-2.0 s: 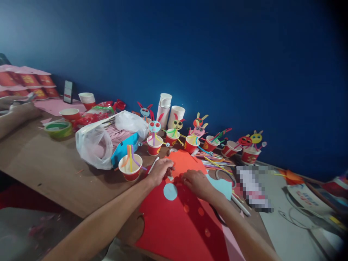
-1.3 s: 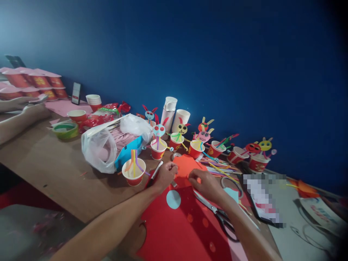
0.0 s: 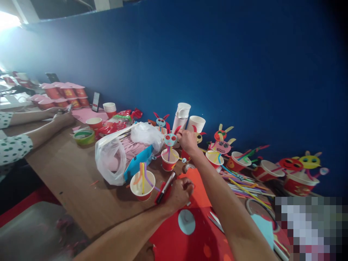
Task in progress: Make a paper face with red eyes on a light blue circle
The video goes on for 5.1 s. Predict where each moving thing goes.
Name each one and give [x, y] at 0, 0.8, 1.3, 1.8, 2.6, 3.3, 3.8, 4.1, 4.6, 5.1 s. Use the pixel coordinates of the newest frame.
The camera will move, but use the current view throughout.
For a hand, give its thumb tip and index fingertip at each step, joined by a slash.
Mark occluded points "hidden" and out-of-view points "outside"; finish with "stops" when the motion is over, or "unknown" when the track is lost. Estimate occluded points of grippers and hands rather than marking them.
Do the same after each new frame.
left hand: [193, 187]/[193, 190] [189, 177]/[189, 179] [188, 175]/[188, 177] [187, 179]/[189, 181] [190, 185]/[192, 189] [191, 185]/[192, 188] [190, 184]/[190, 189] [191, 184]/[189, 190] [190, 184]/[191, 187] [194, 184]/[194, 186]
right hand: [179, 134]/[177, 136] [203, 207]/[197, 206] [189, 199]/[195, 199] [196, 195]/[194, 197] [191, 200]/[193, 206] [191, 145]/[189, 144] [178, 135]/[177, 138] [177, 134]/[176, 136] [191, 145]/[187, 143] [234, 231]/[225, 229]

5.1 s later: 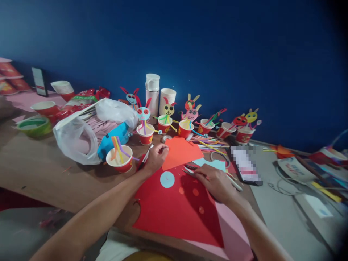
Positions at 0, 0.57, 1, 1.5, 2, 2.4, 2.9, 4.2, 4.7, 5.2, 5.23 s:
right hand: [198, 173]/[193, 174] [201, 179]/[199, 183] [202, 179]/[197, 180] [202, 181]/[199, 184] [202, 182]/[200, 184] [204, 183]/[201, 187] [175, 140]/[172, 142] [214, 122]/[212, 122] [217, 124]/[220, 123] [221, 118]/[223, 117] [220, 118]/[223, 117]

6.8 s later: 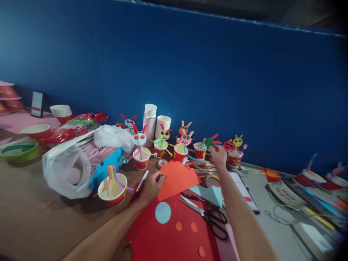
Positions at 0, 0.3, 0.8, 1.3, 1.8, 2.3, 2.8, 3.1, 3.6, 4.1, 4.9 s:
red paper cup puppet with green face: hidden [202, 147] [203, 148] [204, 148] [205, 149] [206, 149] [206, 149] [207, 148] [222, 148] [203, 171] [186, 180]
left hand: [165, 177]/[165, 181] [165, 177]/[165, 181] [165, 178]/[168, 180] [165, 180]/[169, 181] [162, 177]/[167, 179] [163, 180]/[163, 187] [163, 177]/[166, 179] [178, 179]/[181, 180] [194, 168]/[197, 168] [189, 155]/[188, 152] [187, 166]/[186, 168]

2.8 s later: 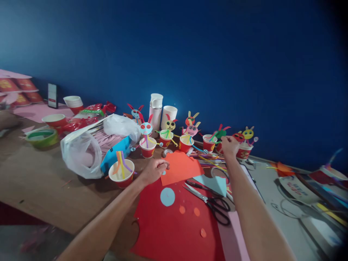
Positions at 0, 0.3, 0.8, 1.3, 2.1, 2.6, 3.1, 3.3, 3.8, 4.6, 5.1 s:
red paper cup puppet with green face: [212, 140] [213, 139] [228, 138] [206, 158] [189, 166] [192, 165] [197, 175] [196, 171] [192, 171] [192, 177] [192, 164]
left hand: [168, 165]/[170, 167] [182, 166]/[185, 168] [199, 156]/[202, 157] [194, 143]/[193, 141] [191, 154]/[191, 156] [192, 152]/[194, 153] [201, 162]/[202, 162] [196, 158]/[199, 159] [195, 160]/[199, 162] [197, 164]/[201, 165] [194, 151]/[192, 152]
right hand: [224, 135]/[224, 137] [227, 136]/[226, 137] [249, 136]/[247, 136] [227, 147]/[226, 148] [209, 150]/[207, 151] [212, 152]/[209, 154] [213, 154]/[202, 146] [217, 149]/[206, 147] [203, 156]/[201, 149] [204, 159]/[201, 155] [225, 141]/[214, 139]

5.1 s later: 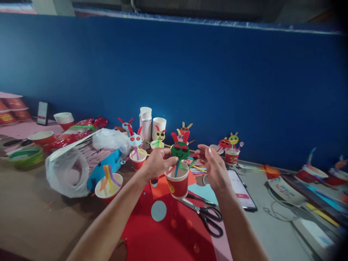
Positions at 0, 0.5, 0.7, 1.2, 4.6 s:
red paper cup puppet with green face: [178, 173] [175, 164] [176, 164] [181, 169] [192, 190]
left hand: [179, 159]/[178, 161] [175, 153]/[174, 156] [175, 154]/[174, 157] [180, 158]/[181, 160] [183, 178]/[192, 181]
right hand: [205, 149]/[198, 147] [197, 152]/[196, 148] [199, 154]/[198, 154] [189, 157]/[188, 155] [196, 177]/[193, 176]

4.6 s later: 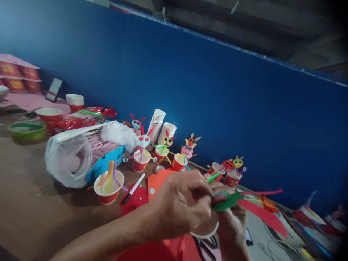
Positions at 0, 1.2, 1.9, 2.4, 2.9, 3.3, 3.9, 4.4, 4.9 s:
red paper cup puppet with green face: [209, 214] [202, 209] [220, 211] [229, 224] [224, 215] [208, 211] [200, 208] [187, 201] [175, 181]
left hand: [204, 198]/[216, 204] [207, 187]/[213, 189] [221, 216]/[232, 210] [227, 218]/[231, 224] [219, 214]/[231, 220] [210, 198]/[217, 204] [203, 182]/[200, 180] [194, 174]/[192, 176] [181, 158]/[175, 163]
right hand: [212, 198]/[207, 196] [208, 191]/[205, 184] unknown

